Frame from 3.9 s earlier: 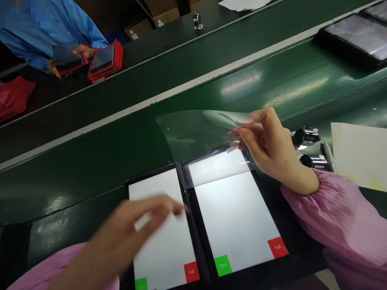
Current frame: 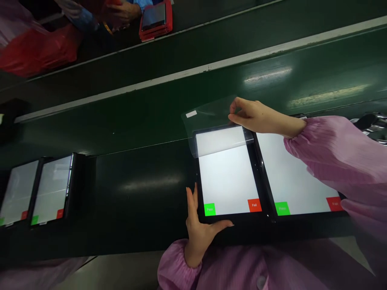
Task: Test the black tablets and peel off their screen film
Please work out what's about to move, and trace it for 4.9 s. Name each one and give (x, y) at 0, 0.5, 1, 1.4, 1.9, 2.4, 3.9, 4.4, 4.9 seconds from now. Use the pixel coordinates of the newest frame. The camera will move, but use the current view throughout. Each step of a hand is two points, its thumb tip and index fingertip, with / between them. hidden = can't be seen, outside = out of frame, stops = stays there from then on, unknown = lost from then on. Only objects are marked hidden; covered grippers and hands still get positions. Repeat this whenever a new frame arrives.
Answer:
clear screen film: (218, 129) (219, 115) (225, 128) (229, 178) stops
left hand: (231, 221)/(185, 189) (224, 219)/(185, 189) (220, 215)/(214, 178) (184, 223)/(191, 194) (195, 230)/(199, 208) (202, 209)/(211, 192) (198, 122)/(206, 131) (196, 126)/(207, 134) (178, 108)/(204, 132)
right hand: (228, 118)/(232, 117) (247, 124)/(263, 121) (249, 138)/(263, 136) (273, 234)/(247, 212) (320, 212)/(300, 200) (326, 197)/(317, 183) unknown

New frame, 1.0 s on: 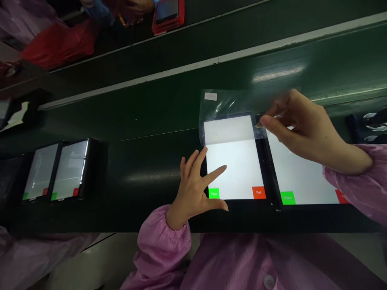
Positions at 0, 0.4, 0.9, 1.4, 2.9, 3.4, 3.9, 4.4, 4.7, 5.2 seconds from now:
clear screen film: (233, 115) (235, 165) stops
left hand: (224, 201)/(219, 166) (189, 203)/(197, 178) (199, 213)/(204, 192) (206, 194)/(216, 178) (206, 113)/(214, 120) (203, 117)/(214, 124) (187, 96)/(212, 122) (203, 187)/(195, 170) (210, 191)/(195, 171) (210, 145)/(212, 140)
right hand: (258, 120)/(272, 121) (277, 219)/(251, 196) (327, 202)/(306, 188) (334, 187)/(325, 169) unknown

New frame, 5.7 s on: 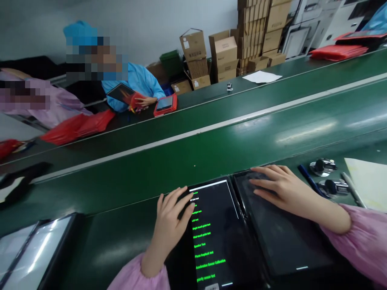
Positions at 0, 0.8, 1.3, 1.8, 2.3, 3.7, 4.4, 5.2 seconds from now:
black tablet: (281, 226) (281, 226) (278, 212) (282, 220) (282, 219) (286, 213) (246, 140) (246, 140)
black tablet: (219, 235) (219, 235) (223, 247) (220, 235) (220, 234) (212, 233) (204, 150) (204, 150)
clear screen film: (281, 226) (281, 226) (278, 212) (282, 220) (282, 219) (286, 213) (246, 140) (246, 140)
clear screen film: (219, 235) (219, 235) (223, 247) (220, 235) (220, 234) (212, 233) (204, 150) (204, 150)
clear screen film: hidden hidden hidden hidden hidden hidden (274, 217) (282, 268)
left hand: (192, 208)/(196, 200) (202, 205)/(201, 196) (175, 187)/(183, 181) (189, 195)/(189, 183) (197, 200)/(190, 182) (174, 233)/(172, 223) (225, 190)/(220, 180) outside/(292, 289)
right hand: (256, 192)/(249, 187) (254, 194)/(245, 188) (280, 166)/(271, 162) (280, 177)/(270, 163) (279, 181)/(268, 162) (323, 222)/(306, 207) (266, 165)/(264, 164) unknown

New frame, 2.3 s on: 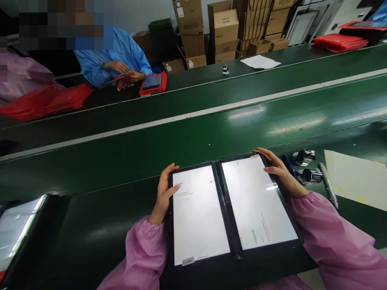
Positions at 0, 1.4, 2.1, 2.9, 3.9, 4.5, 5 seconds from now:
black tablet: (258, 201) (262, 197) (233, 125) stops
black tablet: (199, 214) (193, 214) (190, 134) stops
clear screen film: (258, 201) (262, 197) (233, 125) stops
clear screen film: (199, 214) (193, 214) (190, 134) stops
clear screen film: hidden hidden (252, 200) (253, 242) (238, 230) (239, 200) (234, 158)
left hand: (179, 183)/(174, 165) (156, 213)/(155, 204) (209, 174)/(205, 165) (250, 264)/(258, 259) (201, 220)/(216, 228) (210, 170)/(214, 157) (179, 262)/(152, 237)
right hand: (262, 168)/(254, 149) (294, 205)/(282, 192) (251, 152)/(250, 152) unknown

